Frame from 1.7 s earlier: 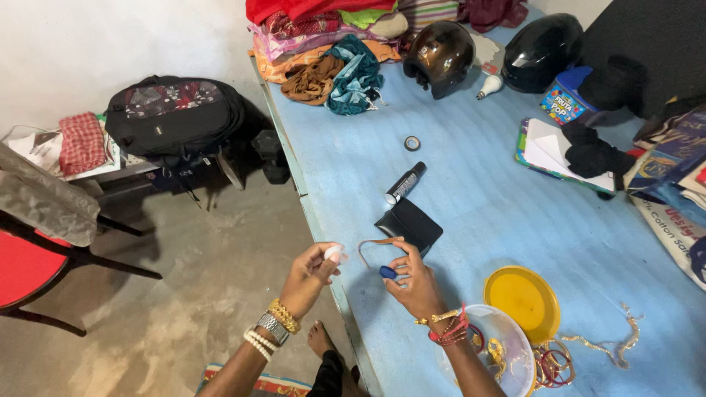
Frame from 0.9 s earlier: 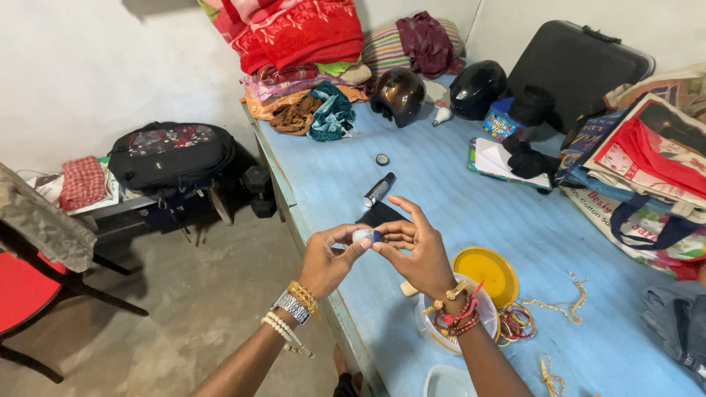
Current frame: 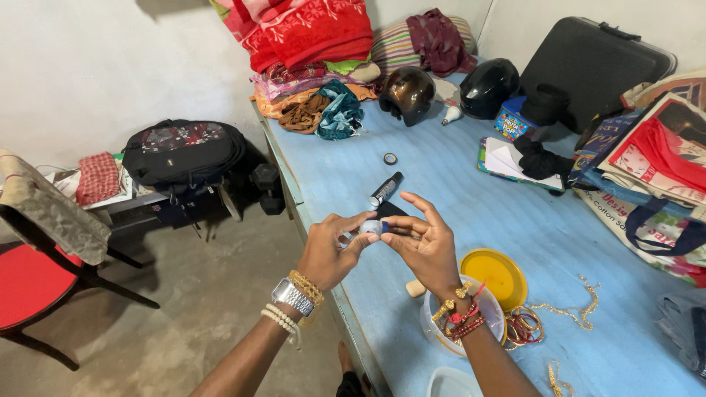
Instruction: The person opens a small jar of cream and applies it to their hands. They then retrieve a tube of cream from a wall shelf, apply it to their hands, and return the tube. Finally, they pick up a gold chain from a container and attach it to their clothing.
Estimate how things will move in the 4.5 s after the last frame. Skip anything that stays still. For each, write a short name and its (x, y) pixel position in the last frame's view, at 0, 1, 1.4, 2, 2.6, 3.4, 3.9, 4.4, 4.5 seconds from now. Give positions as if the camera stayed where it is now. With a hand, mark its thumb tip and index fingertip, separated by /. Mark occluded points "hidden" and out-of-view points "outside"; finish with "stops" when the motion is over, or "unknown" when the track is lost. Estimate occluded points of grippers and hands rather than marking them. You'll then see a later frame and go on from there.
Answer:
small white cream jar: (370, 228) (377, 245) (395, 231) (394, 230) (393, 233) stops
blue jar lid: (384, 227) (385, 241) (394, 219) (392, 216) (391, 218) (394, 221) stops
left hand: (377, 239)/(373, 212) (371, 240)/(381, 231) (393, 253)/(394, 204) (392, 254)/(395, 203) (394, 256)/(394, 205) (395, 250)/(396, 203) (391, 244)/(392, 203) stops
right hand: (385, 237)/(401, 194) (394, 239)/(395, 215) (407, 208)/(407, 180) (404, 203)/(406, 170) (403, 206)/(405, 175) (390, 226)/(393, 194) (400, 221)/(400, 189) stops

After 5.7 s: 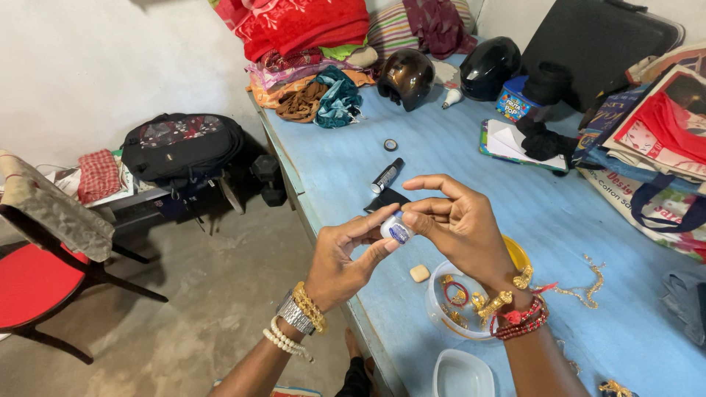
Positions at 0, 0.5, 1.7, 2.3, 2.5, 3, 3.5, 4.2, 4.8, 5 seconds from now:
small white cream jar: (395, 229) (395, 230) (389, 230) (339, 220) (333, 216) (344, 224) (354, 225) (379, 227) (387, 233) (393, 239)
blue jar lid: (405, 221) (404, 221) (399, 223) (445, 185) (430, 198) (373, 249) (376, 255) (388, 223) (392, 230) (397, 233)
left hand: (397, 247)/(395, 204) (396, 247)/(395, 206) (392, 246)/(391, 210) (341, 230)/(343, 206) (331, 227)/(333, 203) (344, 232)/(351, 212) (353, 233)/(361, 214) (380, 240)/(383, 208) (381, 246)/(387, 221) (386, 243)/(376, 217)
right hand: (407, 216)/(404, 188) (406, 219)/(402, 191) (402, 219)/(402, 196) (442, 191)/(446, 169) (398, 238)/(396, 202) (361, 259)/(349, 226) (368, 264)/(369, 237) (392, 231)/(408, 202) (397, 235)/(402, 222) (396, 237)/(407, 218)

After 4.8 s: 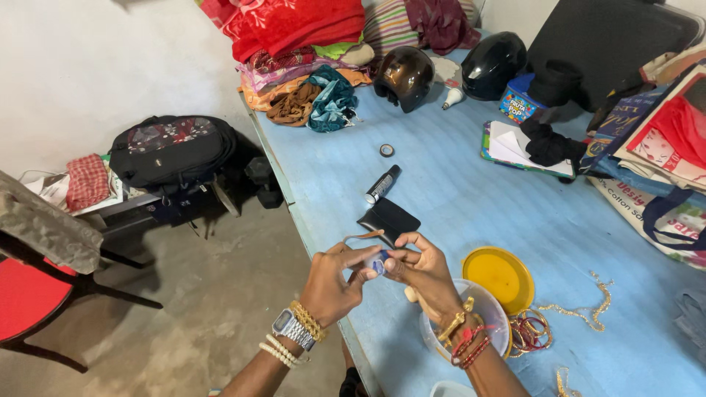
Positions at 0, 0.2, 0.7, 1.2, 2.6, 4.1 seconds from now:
small white cream jar: (377, 262) (386, 262) (454, 262) stops
blue jar lid: (384, 256) (391, 254) (452, 258) stops
left hand: (372, 275)/(378, 248) (378, 268)/(368, 238) (285, 198)/(351, 182) (279, 220)/(331, 204) (463, 345)/(472, 320) (346, 255)/(350, 249)
right hand: (389, 262)/(395, 246) (390, 259)/(402, 237) (332, 288)/(335, 252) (275, 280)/(291, 212) (321, 228)/(321, 193) outside/(118, 364)

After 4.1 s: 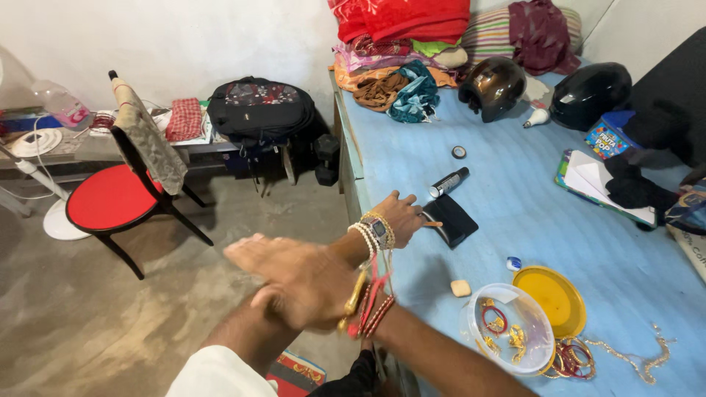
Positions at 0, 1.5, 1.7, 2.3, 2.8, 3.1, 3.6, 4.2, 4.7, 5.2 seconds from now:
left hand: (404, 231)/(409, 226) (286, 160)/(302, 159) (262, 159)/(288, 154) (103, 145)/(120, 139) (138, 30)/(152, 28) outside outside outside outside outside
right hand: (256, 304)/(236, 246) (297, 188)/(296, 162) (275, 158)/(282, 144) (267, 56)/(260, 71) outside/(274, 4) (298, 7)/(295, 14) outside outside outside outside

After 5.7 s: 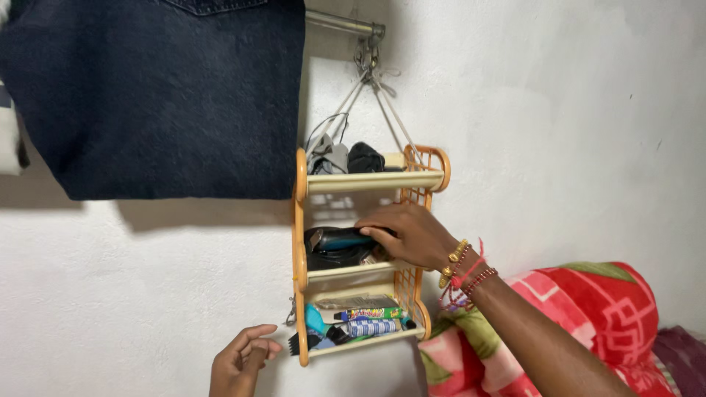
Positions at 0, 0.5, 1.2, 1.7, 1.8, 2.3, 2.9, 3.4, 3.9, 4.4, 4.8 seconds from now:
turquoise cream tube: (314, 320) (314, 320) (314, 320) (314, 320) (314, 320) (314, 320) (309, 321) (309, 317) (395, 367) outside hidden
black tube cap: (335, 334) (335, 334) (335, 334) (335, 334) (335, 334) (335, 334) hidden hidden (348, 387) outside hidden
small red carton: (409, 224) (409, 224) (409, 224) (382, 227) (382, 227) (388, 236) (403, 226) stops
left hand: (263, 344)/(272, 334) (248, 309)/(262, 298) (238, 321)/(248, 318) (264, 339)/(278, 335) (265, 346)/(278, 340) (257, 354)/(271, 349) (264, 366)/(278, 362) (246, 380)/(260, 373) outside outside outside
right hand: (370, 234)/(361, 219) (378, 159)/(385, 170) (406, 140)/(403, 133) (405, 240)/(385, 222) (403, 244)/(390, 228) (389, 247)/(381, 231) (328, 329)/(330, 332) (316, 332)/(331, 327) (378, 382)/(378, 379) outside outside

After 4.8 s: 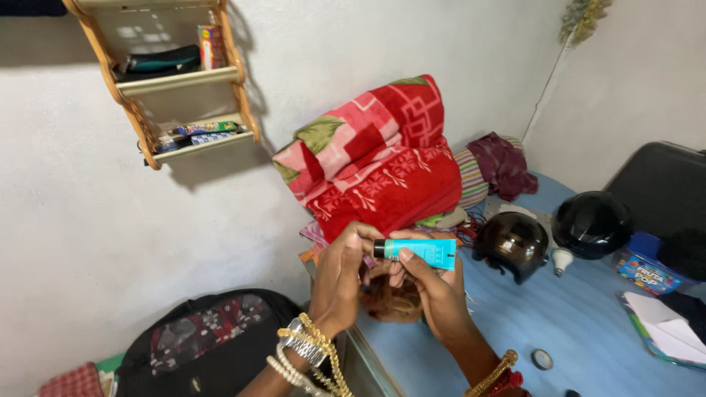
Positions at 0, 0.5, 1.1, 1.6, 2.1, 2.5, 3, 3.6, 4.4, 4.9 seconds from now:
turquoise cream tube: (420, 253) (653, 386) outside outside outside outside outside outside outside outside
black tube cap: (379, 248) (628, 396) (592, 396) hidden hidden hidden hidden outside outside outside
left hand: (349, 240)/(374, 249) (622, 394)/(585, 372) (576, 359)/outside (607, 396)/(563, 376) (610, 391)/(563, 370) (590, 383)/(554, 363) (605, 388)/(563, 367) outside/(654, 380) outside/(651, 387) outside/(671, 381)
right hand: (406, 255)/(397, 240) (606, 362)/(571, 339) outside/(676, 390) outside outside outside outside (700, 381)/(661, 361) outside/(655, 373) (667, 372)/(634, 356)

